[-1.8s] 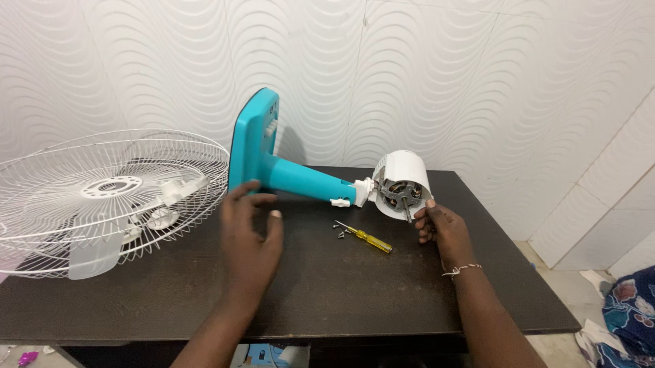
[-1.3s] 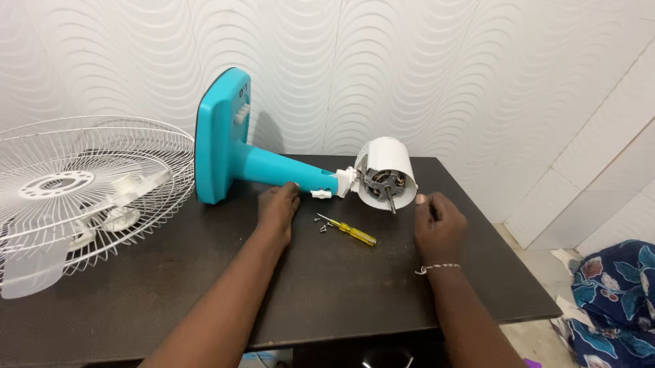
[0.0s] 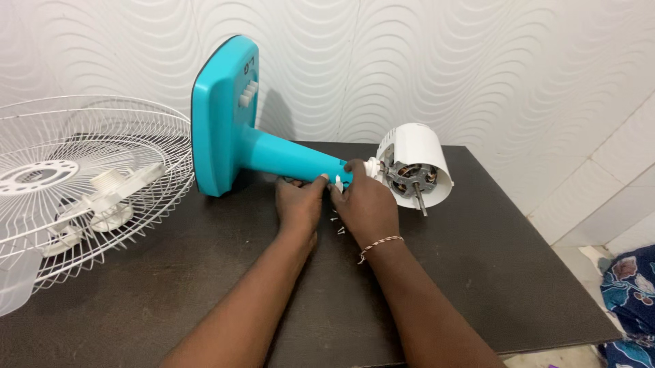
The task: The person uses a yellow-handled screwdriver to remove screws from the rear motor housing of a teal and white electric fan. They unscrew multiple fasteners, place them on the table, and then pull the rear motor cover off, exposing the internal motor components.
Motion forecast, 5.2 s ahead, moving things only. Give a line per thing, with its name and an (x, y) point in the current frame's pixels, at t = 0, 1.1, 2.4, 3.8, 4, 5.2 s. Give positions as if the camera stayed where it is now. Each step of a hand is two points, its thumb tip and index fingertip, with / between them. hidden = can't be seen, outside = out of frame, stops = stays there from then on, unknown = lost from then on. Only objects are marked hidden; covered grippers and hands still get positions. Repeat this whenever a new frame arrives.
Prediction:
left hand: (328, 175)/(304, 168) (334, 186)/(324, 193) (335, 167)/(340, 183) (325, 175)/(316, 200) (324, 167)/(327, 193) (317, 162)/(329, 188)
right hand: (332, 191)/(350, 173) (348, 184)/(358, 185) (344, 198)/(346, 198) (351, 190)/(354, 185) (347, 195)/(348, 195) (348, 192)/(351, 192)

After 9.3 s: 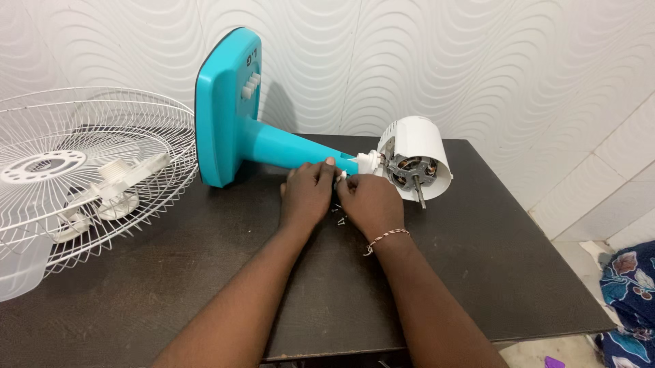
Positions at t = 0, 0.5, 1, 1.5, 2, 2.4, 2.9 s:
left hand: (331, 160)/(334, 175) (326, 163)/(332, 180) (314, 155)/(324, 170) (314, 153)/(326, 170) (328, 172)/(323, 178) (326, 172)/(329, 174) (334, 177)/(325, 184)
right hand: (339, 180)/(346, 191) (342, 177)/(349, 174) (348, 181)/(352, 182) (339, 177)/(344, 190) (344, 179)/(352, 184) (339, 184)/(348, 188) (350, 177)/(341, 191)

